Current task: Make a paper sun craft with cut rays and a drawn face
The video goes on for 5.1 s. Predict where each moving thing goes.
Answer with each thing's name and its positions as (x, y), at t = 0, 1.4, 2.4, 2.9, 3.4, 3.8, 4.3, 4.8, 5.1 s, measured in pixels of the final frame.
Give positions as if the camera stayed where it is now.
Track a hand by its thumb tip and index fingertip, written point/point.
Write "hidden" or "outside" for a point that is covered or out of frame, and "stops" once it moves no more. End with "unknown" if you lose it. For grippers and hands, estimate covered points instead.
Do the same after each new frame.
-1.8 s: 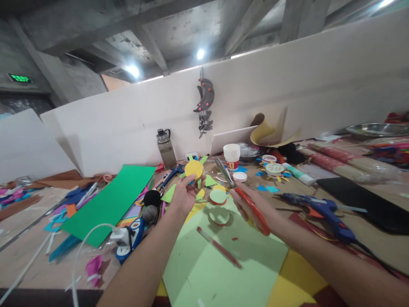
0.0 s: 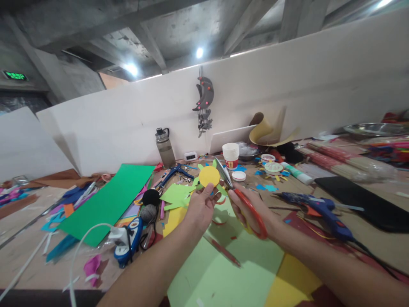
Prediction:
yellow paper sun with green rays: (210, 177) (191, 173) (198, 187) (199, 195) (200, 199) stops
left hand: (212, 183)/(211, 181) (190, 173)/(183, 170) (200, 182)/(195, 175) (202, 191)/(203, 180) (204, 195)/(205, 183) stops
right hand: (233, 181)/(234, 199) (230, 188)/(230, 183) (231, 187)/(229, 176) (233, 202)/(226, 194) unknown

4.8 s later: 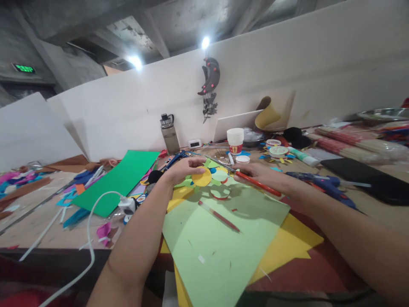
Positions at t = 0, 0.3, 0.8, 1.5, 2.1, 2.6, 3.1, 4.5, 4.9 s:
left hand: (206, 172)/(208, 162) (206, 172)/(208, 163) (206, 173)/(207, 164) (203, 175)/(206, 167) (202, 176)/(205, 169) (203, 177)/(207, 169) (203, 177)/(207, 169) (203, 164)/(205, 157) (204, 165)/(206, 158)
right hand: (234, 179)/(225, 170) (234, 181)/(228, 178) (234, 181)/(228, 180) unknown

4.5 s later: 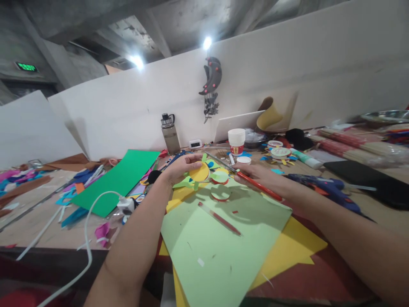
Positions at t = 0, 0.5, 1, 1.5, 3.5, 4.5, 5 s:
yellow paper sun with green rays: (199, 171) (201, 172) (201, 172) (202, 171) (198, 158) stops
left hand: (203, 165)/(205, 157) (205, 166)/(207, 159) (205, 165)/(207, 159) (206, 165)/(207, 157) (198, 152)/(194, 146) stops
right hand: (234, 177)/(227, 168) (233, 179)/(228, 176) unknown

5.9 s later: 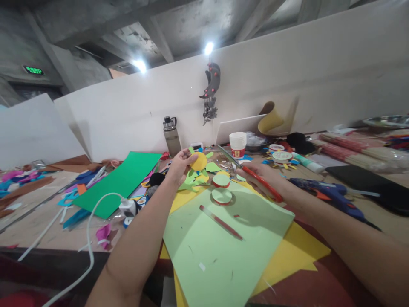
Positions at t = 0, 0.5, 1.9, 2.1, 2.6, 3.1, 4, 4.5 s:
yellow paper sun with green rays: (199, 161) (200, 160) (207, 169) (204, 174) (204, 179) (204, 179) (206, 171) (212, 168)
left hand: (199, 156)/(193, 149) (200, 156)/(194, 153) (210, 163)/(211, 160) (207, 169)/(210, 163) (208, 175)/(212, 166) (209, 175)/(213, 166) (209, 166)/(212, 159) (213, 163)/(214, 157)
right hand: (235, 173)/(246, 178) (238, 166)/(238, 164) unknown

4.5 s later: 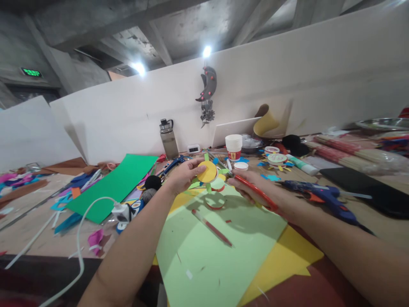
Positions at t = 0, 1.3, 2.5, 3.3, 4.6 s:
yellow paper sun with green rays: (207, 171) (207, 171) (198, 162) (195, 162) (195, 161)
red-handled scissors: (240, 179) (240, 178) (243, 170) (241, 175) (248, 164)
left hand: (207, 167)/(209, 160) (207, 167)/(209, 162) (197, 159)/(195, 157) (197, 159)/(195, 156) (193, 159)/(190, 157)
right hand: (226, 181)/(237, 185) (225, 180)/(237, 185) (231, 174)/(241, 178) (228, 180)/(239, 184) (234, 165)/(243, 173)

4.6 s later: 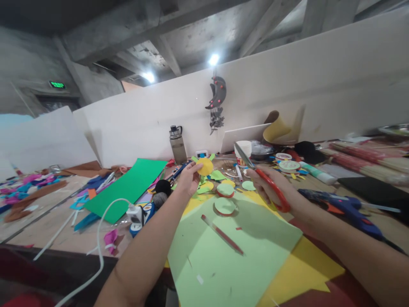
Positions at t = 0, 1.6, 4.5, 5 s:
red-handled scissors: (259, 171) (257, 172) (249, 193) (251, 192)
left hand: (203, 164)/(199, 162) (209, 170)/(206, 167) (200, 162)/(197, 162) (201, 165)/(197, 165)
right hand: (244, 171)/(254, 180) (245, 171)/(245, 170) (237, 194)/(241, 194) (245, 189)/(251, 188)

